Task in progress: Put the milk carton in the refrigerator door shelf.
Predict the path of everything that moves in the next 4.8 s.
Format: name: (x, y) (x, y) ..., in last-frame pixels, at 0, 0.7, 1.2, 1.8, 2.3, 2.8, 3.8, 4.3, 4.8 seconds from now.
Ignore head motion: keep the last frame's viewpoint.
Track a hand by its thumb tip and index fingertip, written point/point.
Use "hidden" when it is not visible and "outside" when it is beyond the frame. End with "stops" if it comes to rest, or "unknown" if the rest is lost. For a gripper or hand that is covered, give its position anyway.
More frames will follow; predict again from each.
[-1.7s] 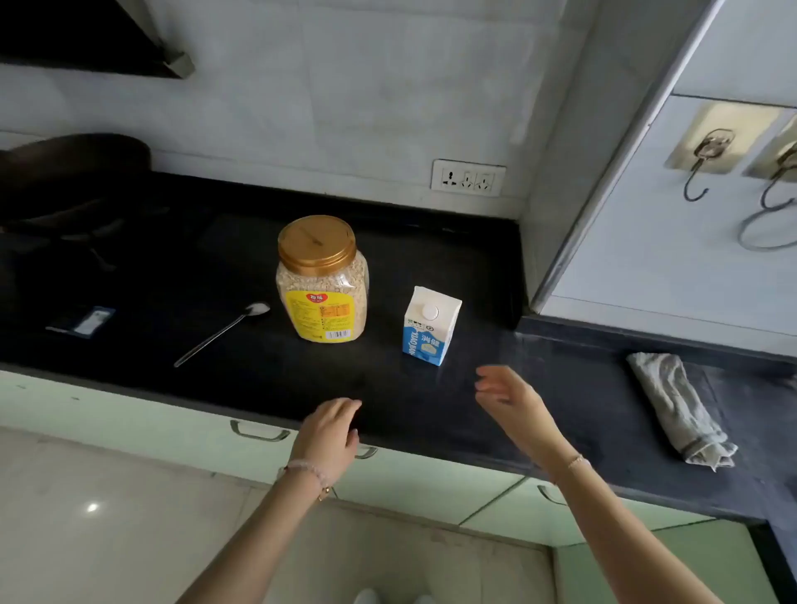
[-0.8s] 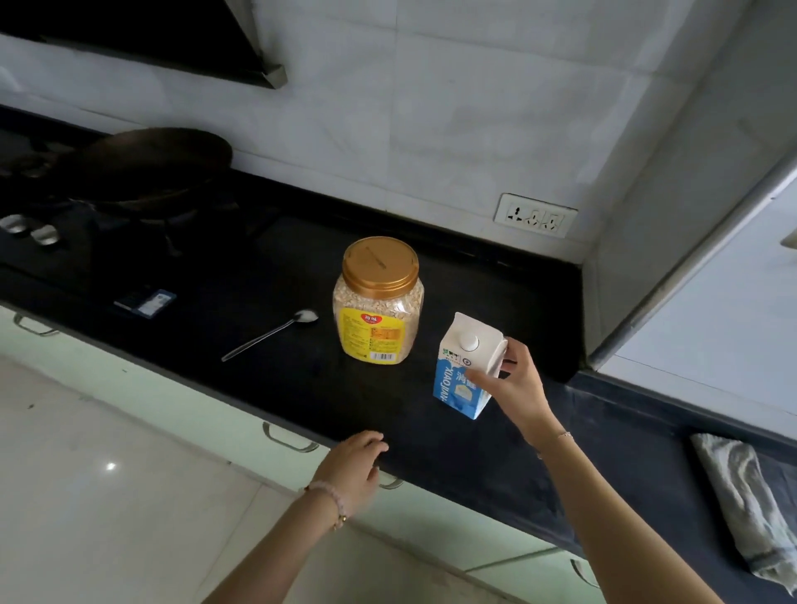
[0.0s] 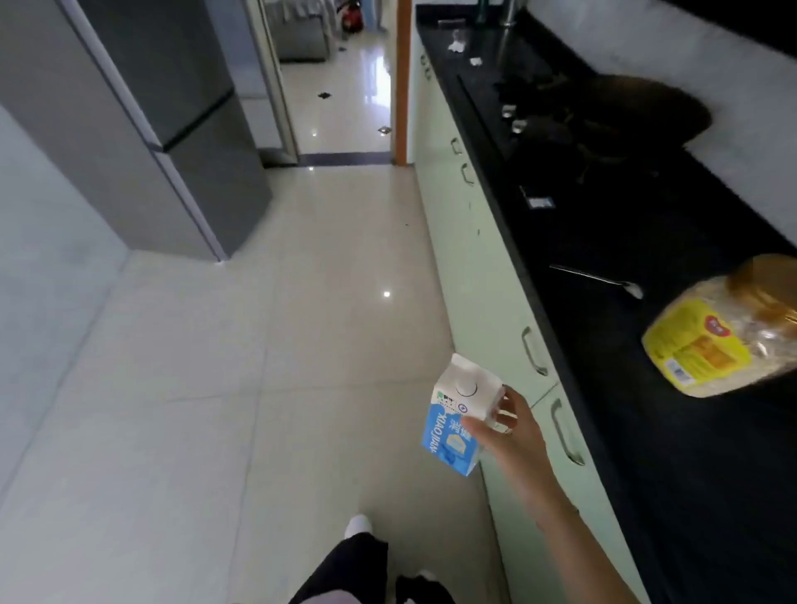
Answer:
blue and white milk carton: hidden hidden hidden hidden (182, 55) (182, 48) (256, 15) (297, 19) outside
gray refrigerator door: (162, 56) (162, 56) (162, 56) (162, 56) (162, 56) outside outside outside outside

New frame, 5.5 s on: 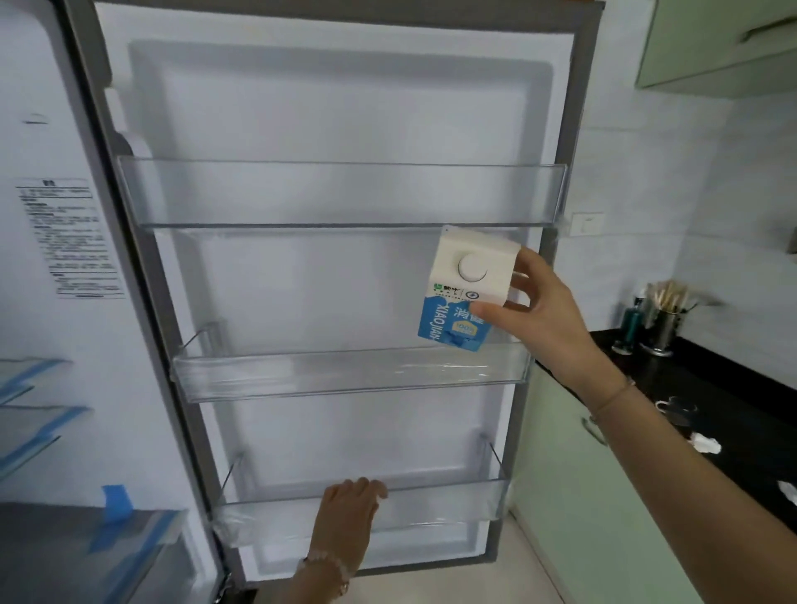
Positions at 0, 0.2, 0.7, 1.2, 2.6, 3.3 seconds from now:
blue and white milk carton: (466, 289) (455, 282) (438, 313) (407, 314) (364, 347) (364, 347)
gray refrigerator door: (349, 286) (349, 286) (349, 286) (349, 286) (386, 332) (357, 418)
left hand: (375, 533)/(387, 512) (375, 542)/(388, 512) (383, 542)/(392, 510) (385, 545)/(392, 507) (371, 555)/(361, 542) outside
right hand: (472, 307)/(493, 250) (464, 287)/(476, 241) (445, 317)/(450, 282) (418, 312)/(421, 282) (583, 340)/(536, 340) outside

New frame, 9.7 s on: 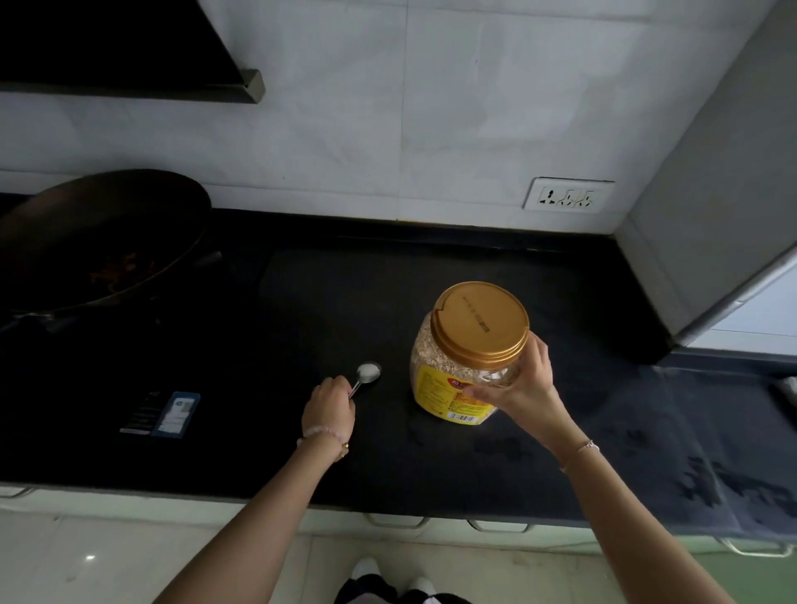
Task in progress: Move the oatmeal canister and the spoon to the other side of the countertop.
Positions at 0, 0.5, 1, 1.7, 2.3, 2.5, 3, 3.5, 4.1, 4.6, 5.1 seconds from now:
oatmeal canister with gold lid: (468, 355) (466, 356) (473, 356) (288, 473) outside outside outside outside outside outside outside
long metal spoon: (347, 397) (355, 395) (352, 526) outside hidden hidden outside outside outside outside outside
left hand: (352, 395)/(348, 388) (359, 399)/(363, 395) (348, 497)/(354, 490) outside unknown
right hand: (461, 391)/(502, 321) (462, 392)/(504, 322) (473, 399)/(505, 312) (284, 547)/(277, 394) outside outside outside outside outside outside outside

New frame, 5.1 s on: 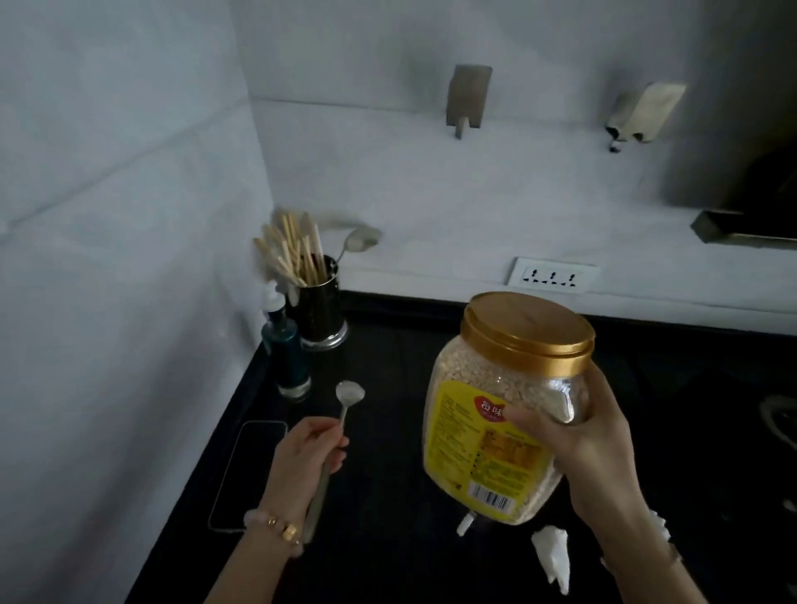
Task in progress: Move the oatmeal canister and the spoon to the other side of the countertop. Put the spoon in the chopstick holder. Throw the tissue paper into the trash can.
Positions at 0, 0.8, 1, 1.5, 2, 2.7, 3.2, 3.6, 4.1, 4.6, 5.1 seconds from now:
oatmeal canister with gold lid: (507, 407) (468, 318) (452, 301) stops
long metal spoon: (329, 458) (357, 410) (361, 410) (357, 415) (352, 371) (310, 228) (309, 237) (319, 273) (322, 283) (328, 271) (328, 271)
left hand: (342, 430)/(348, 428) (363, 391)/(368, 384) (369, 391)/(373, 385) (366, 397)/(367, 390) (360, 359)/(361, 344) (320, 213)/(321, 220) (317, 231)/(320, 234) (326, 259)/(323, 268) (333, 270)/(326, 264) (377, 465)/(380, 448) (368, 513)/(368, 484)
right hand: (510, 429)/(542, 348) (459, 319)/(495, 286) (448, 311)/(474, 273) (453, 313)/(472, 273) (455, 411)/(450, 382) (457, 412)/(451, 382) (456, 412)/(449, 380) (456, 412)/(449, 381) (456, 413)/(449, 382) (458, 415)/(452, 385) (514, 462)/(508, 443)

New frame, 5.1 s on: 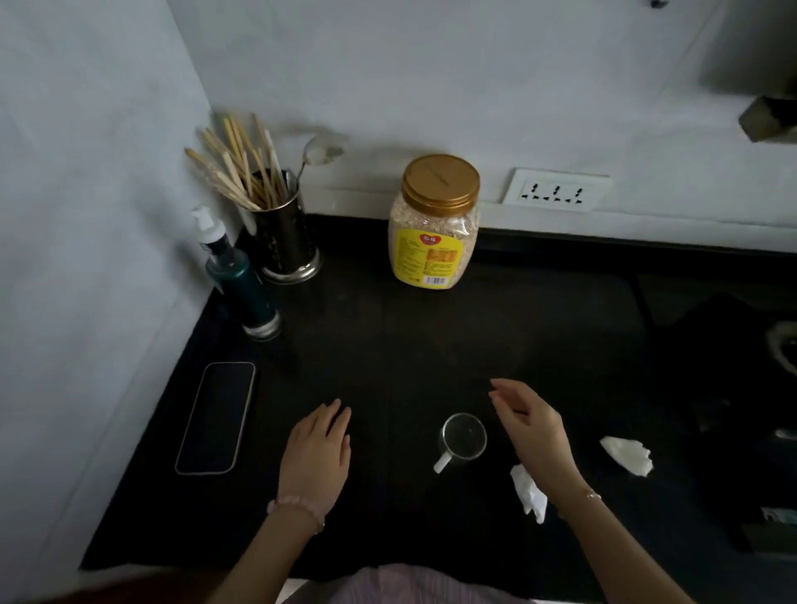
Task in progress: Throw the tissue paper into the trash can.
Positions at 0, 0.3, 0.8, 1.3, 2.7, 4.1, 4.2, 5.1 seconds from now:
small glass cup: (461, 440) (461, 440) (462, 431) (504, 361) (498, 266) stops
crumpled white tissue: (529, 492) (529, 492) (529, 492) (529, 492) (529, 492) (565, 502) (567, 507) outside
crumpled white tissue: (628, 455) (628, 455) (628, 455) (628, 455) hidden (638, 463) (637, 462) outside
left hand: (344, 449)/(345, 421) (346, 448)/(344, 417) (349, 437)/(349, 401) (361, 408)/(361, 382) (385, 386)/(382, 380) (549, 496)/(540, 456) (547, 495)/(541, 469) (542, 585)/(533, 585)
right hand: (496, 400)/(491, 380) (492, 471)/(481, 465) (437, 462)/(426, 458) (510, 385)/(497, 391) (524, 273)/(517, 273) (630, 468)/(639, 439) (628, 465)/(630, 441) outside

